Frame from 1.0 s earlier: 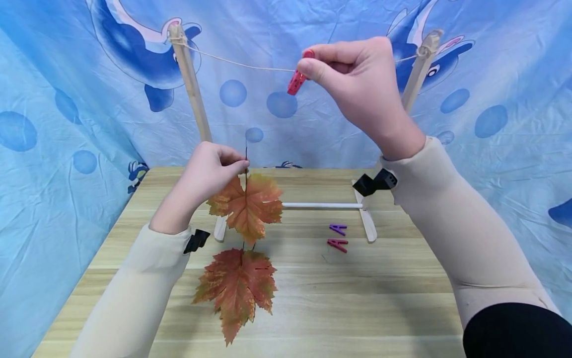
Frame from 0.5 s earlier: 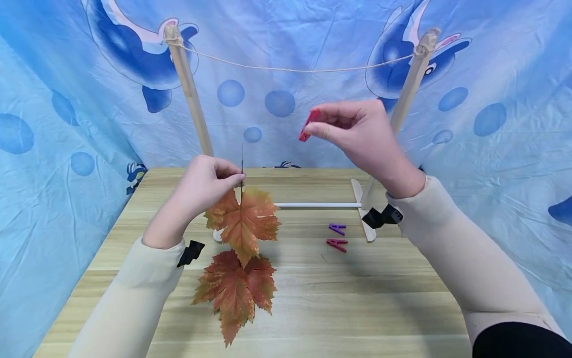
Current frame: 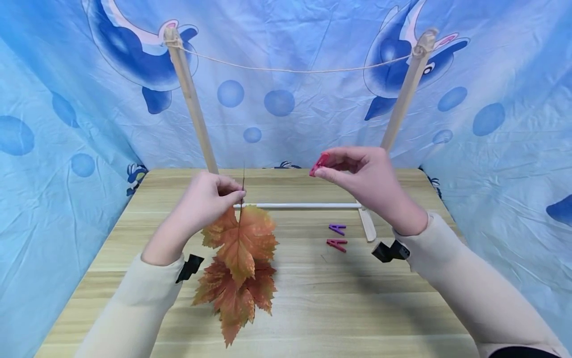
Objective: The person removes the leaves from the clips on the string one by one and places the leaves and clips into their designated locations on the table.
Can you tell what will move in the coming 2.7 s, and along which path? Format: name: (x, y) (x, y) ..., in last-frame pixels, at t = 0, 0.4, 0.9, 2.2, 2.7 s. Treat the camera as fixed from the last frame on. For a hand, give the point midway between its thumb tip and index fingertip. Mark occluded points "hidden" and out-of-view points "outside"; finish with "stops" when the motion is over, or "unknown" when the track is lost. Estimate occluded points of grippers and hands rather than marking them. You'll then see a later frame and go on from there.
orange maple leaf: (240, 240) (239, 257) (241, 267) (243, 289) (245, 290)
red clothespin: (319, 164) (322, 192) (323, 214) (329, 247) (332, 254)
left hand: (238, 196) (240, 212) (244, 224) (251, 245) (251, 248)
right hand: (313, 168) (316, 191) (319, 215) (330, 251) (331, 256)

